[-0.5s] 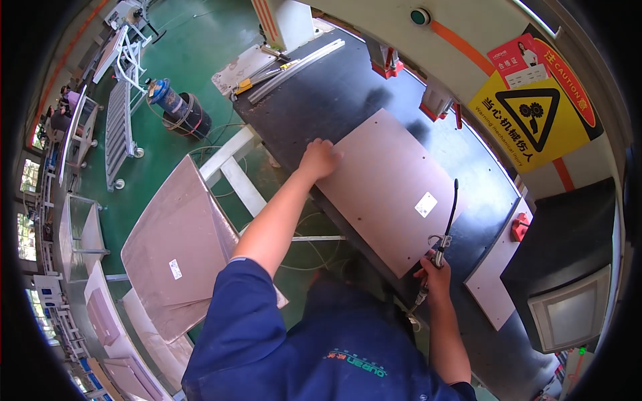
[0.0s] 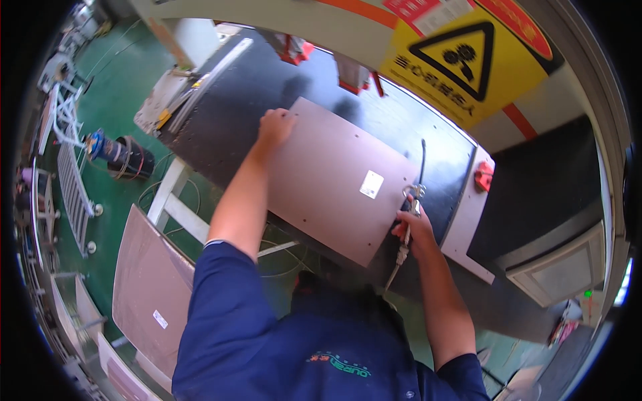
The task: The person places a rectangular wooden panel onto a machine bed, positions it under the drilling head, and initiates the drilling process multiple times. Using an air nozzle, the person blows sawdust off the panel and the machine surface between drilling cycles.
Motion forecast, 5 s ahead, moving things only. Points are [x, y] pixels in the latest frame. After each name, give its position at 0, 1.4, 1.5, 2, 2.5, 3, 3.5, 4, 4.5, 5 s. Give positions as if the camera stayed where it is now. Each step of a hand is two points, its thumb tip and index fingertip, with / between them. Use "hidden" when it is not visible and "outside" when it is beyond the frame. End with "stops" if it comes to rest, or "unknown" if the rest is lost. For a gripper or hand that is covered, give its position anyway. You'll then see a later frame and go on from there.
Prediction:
pinkish wooden panel with white label: [336, 180] [308, 178] [309, 169] [297, 109] [293, 105] [291, 107] [296, 107] [302, 108] [307, 108] [307, 108]
air blow gun with long black nozzle: [414, 204] [413, 240] [413, 245] [394, 254] [384, 228] [408, 221] [388, 246] [389, 257] [401, 269] [432, 284]
left hand: [294, 118]/[285, 113] [304, 242]/[283, 208] [308, 232]/[286, 197] [307, 156]/[281, 127] [299, 149]/[277, 118] [301, 152]/[277, 120] unknown
right hand: [401, 213]/[406, 199] [398, 252]/[398, 237] [399, 257]/[399, 241] [387, 265]/[397, 269] [373, 238]/[382, 254] [396, 227]/[398, 247] [378, 259]/[385, 273] [380, 269]/[389, 283] [389, 284]/[396, 293] [420, 294]/[419, 301]

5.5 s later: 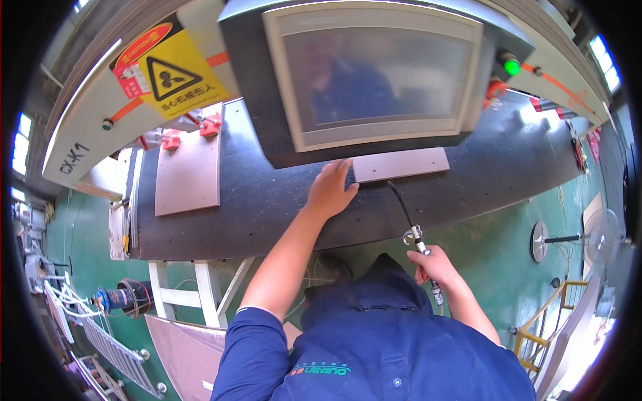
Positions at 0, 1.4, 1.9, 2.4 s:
pinkish wooden panel with white label: [399, 163] [408, 200] [381, 235] [404, 305]
air blow gun with long black nozzle: [418, 241] [479, 266] [479, 232] [484, 217]
left hand: [356, 184]/[348, 159] [407, 235]/[404, 236] [339, 268]/[346, 266] [391, 341]/[387, 317]
right hand: [410, 253]/[414, 264] [471, 278]/[473, 286] [473, 243]/[475, 251] [483, 230]/[485, 232]

